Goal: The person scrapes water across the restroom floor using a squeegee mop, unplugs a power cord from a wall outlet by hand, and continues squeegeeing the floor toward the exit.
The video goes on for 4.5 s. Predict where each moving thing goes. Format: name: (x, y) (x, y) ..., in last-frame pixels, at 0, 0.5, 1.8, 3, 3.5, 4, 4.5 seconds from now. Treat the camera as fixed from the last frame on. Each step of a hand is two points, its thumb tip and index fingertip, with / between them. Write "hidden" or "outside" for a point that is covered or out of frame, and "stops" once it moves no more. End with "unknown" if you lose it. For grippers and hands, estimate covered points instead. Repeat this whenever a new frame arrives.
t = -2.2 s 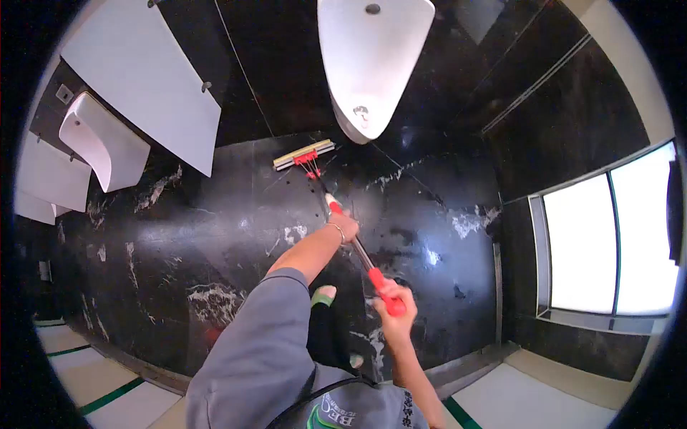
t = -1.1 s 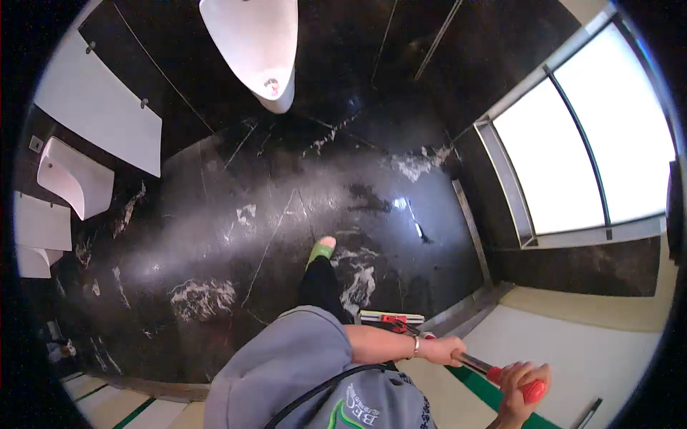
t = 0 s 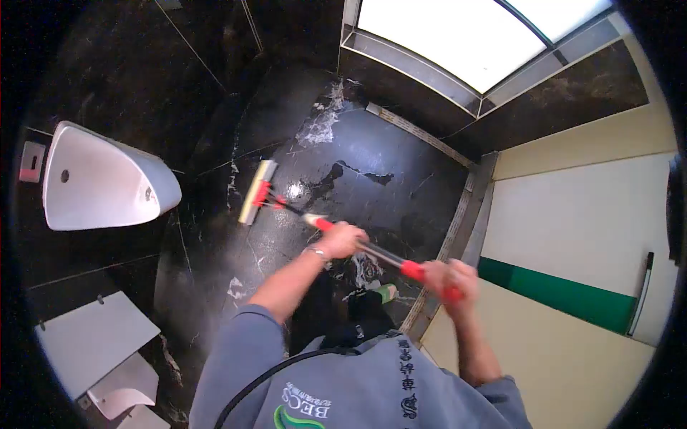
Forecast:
red-handled squeegee mop with yellow sponge: (323, 224) (512, 292) (492, 216) (290, 81) (276, 96) (456, 65) (476, 50)
left hand: (362, 252)/(363, 243) (521, 323)/(521, 315) (498, 250)/(499, 247) (350, 99)/(349, 93) (320, 109)/(311, 102) (483, 93)/(483, 91) (509, 86)/(502, 84)
right hand: (446, 275)/(446, 286) (603, 332)/(594, 345) (580, 270)/(579, 277) (449, 9)/(456, 24) (368, 21)/(377, 28) (557, 56)/(560, 65) (566, 10)/(571, 21)

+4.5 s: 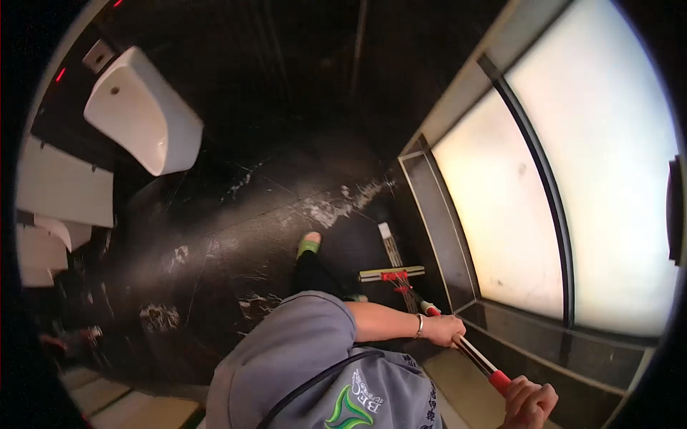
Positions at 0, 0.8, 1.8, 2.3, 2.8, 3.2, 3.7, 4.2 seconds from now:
red-handled squeegee mop with yellow sponge: (433, 312) (203, 128) (361, 110) (391, 169) (303, 129) (358, 210) (446, 369) (439, 397)
left hand: (453, 348)/(452, 340) (237, 141)/(235, 138) (385, 145)/(388, 142) (418, 228)/(419, 222) (320, 172)/(322, 165) (374, 248)/(380, 243) (440, 400)/(443, 396) (426, 423)/(429, 421)
right hand: (536, 404)/(529, 411) (254, 86)/(259, 90) (448, 130)/(444, 146) (502, 187)/(504, 216) (364, 164)/(365, 176) (445, 286)/(446, 298) outside outside

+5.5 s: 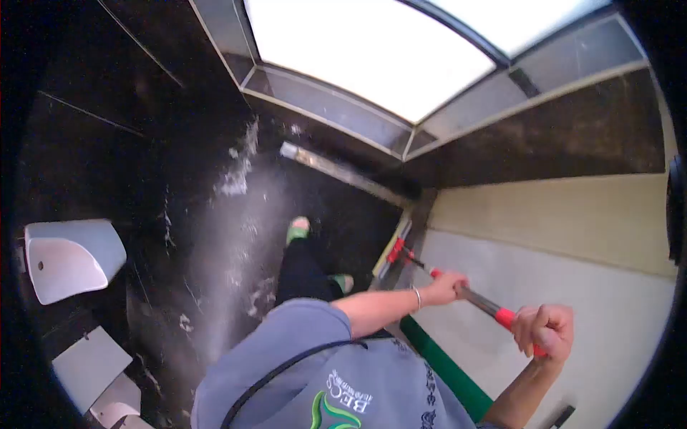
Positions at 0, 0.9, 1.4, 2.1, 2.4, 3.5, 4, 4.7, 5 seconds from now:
red-handled squeegee mop with yellow sponge: (437, 275) (406, 277) (224, 378) (108, 402) (98, 394) (182, 405) (165, 403) (158, 358) (206, 407)
left hand: (465, 300)/(464, 291) (411, 274)/(409, 252) (210, 369)/(210, 367) outside/(118, 425) (105, 389)/(99, 395) outside outside (159, 399)/(159, 401) outside
right hand: (538, 330)/(543, 341) (425, 297)/(438, 298) (301, 268)/(313, 256) (87, 397)/(90, 397) (98, 392)/(98, 389) (215, 398)/(216, 399) (195, 403)/(196, 402) (164, 324)/(164, 321) (232, 388)/(233, 387)

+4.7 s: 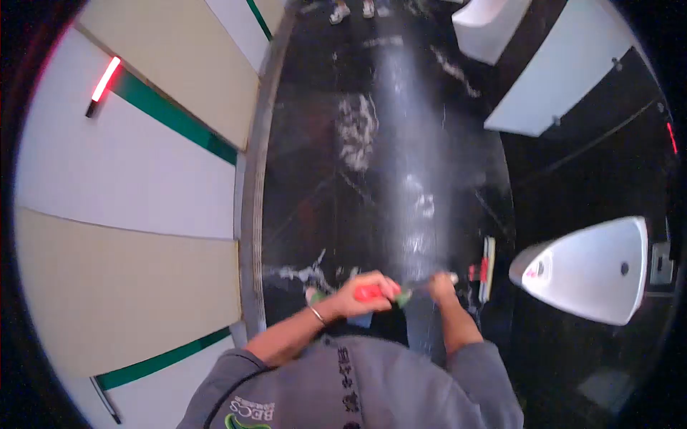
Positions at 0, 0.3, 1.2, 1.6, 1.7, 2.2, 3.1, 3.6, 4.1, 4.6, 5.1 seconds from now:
red-handled squeegee mop with yellow sponge: (421, 284) (326, 270) (239, 179) (358, 85) (372, 76) (438, 47) outside outside outside outside outside
left hand: (388, 306)/(389, 298) (227, 277)/(221, 269) (199, 182)/(179, 166) (297, 32)/(308, 31) (312, 12)/(320, 18) outside outside outside outside outside outside
right hand: (430, 285)/(432, 284) (315, 275)/(316, 272) (247, 206)/(249, 203) (366, 127)/(371, 124) (382, 118)/(387, 116) (435, 98)/(437, 98) (426, 31)/(427, 31) (429, 27)/(429, 28) (440, 9)/(439, 8) outside outside

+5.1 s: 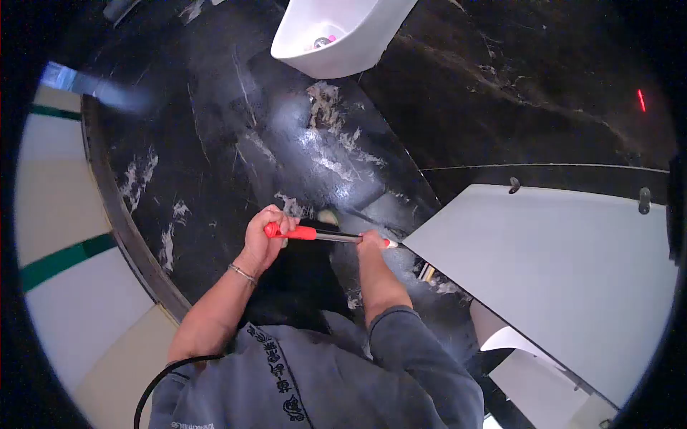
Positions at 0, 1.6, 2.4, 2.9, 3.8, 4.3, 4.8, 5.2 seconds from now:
red-handled squeegee mop with yellow sponge: (349, 238) (168, 49) (135, 16) (118, 11) hidden hidden hidden hidden
left hand: (277, 212)/(276, 223) (99, 36)/(98, 38) unknown
right hand: (369, 230)/(373, 235) (218, 72)/(220, 72) (175, 36)/(172, 40) (149, 31)/(147, 35) (109, 25)/(108, 28) (91, 38)/(91, 38) (71, 49)/(72, 49) unknown

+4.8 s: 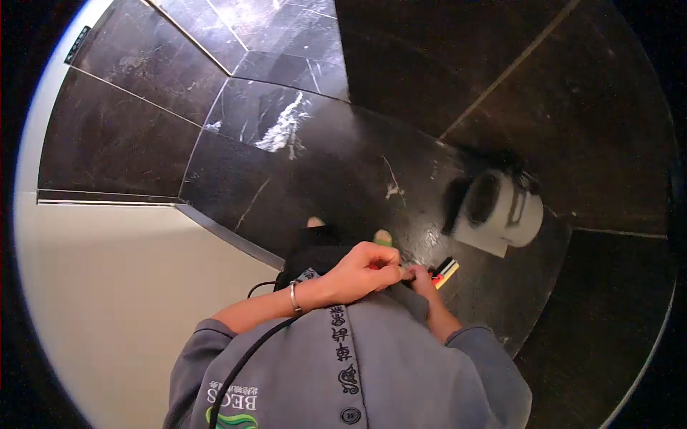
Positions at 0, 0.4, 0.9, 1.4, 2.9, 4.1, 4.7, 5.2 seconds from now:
red-handled squeegee mop with yellow sponge: (409, 275) (307, 167) (236, 75) (206, 51) (213, 90) (198, 60) outside (246, 25)
left hand: (394, 278)/(376, 287) (250, 111)/(238, 123) (177, 33)/(170, 41) (136, 24)/(132, 32) (183, 29)/(182, 31) (181, 16)/(181, 17) outside outside
right hand: (404, 277)/(404, 271) (344, 179)/(346, 185) (266, 104)/(271, 106) (204, 67)/(212, 74) (224, 90)/(220, 95) (221, 89)/(219, 91) (235, 10)/(233, 11) (271, 49)/(266, 53)

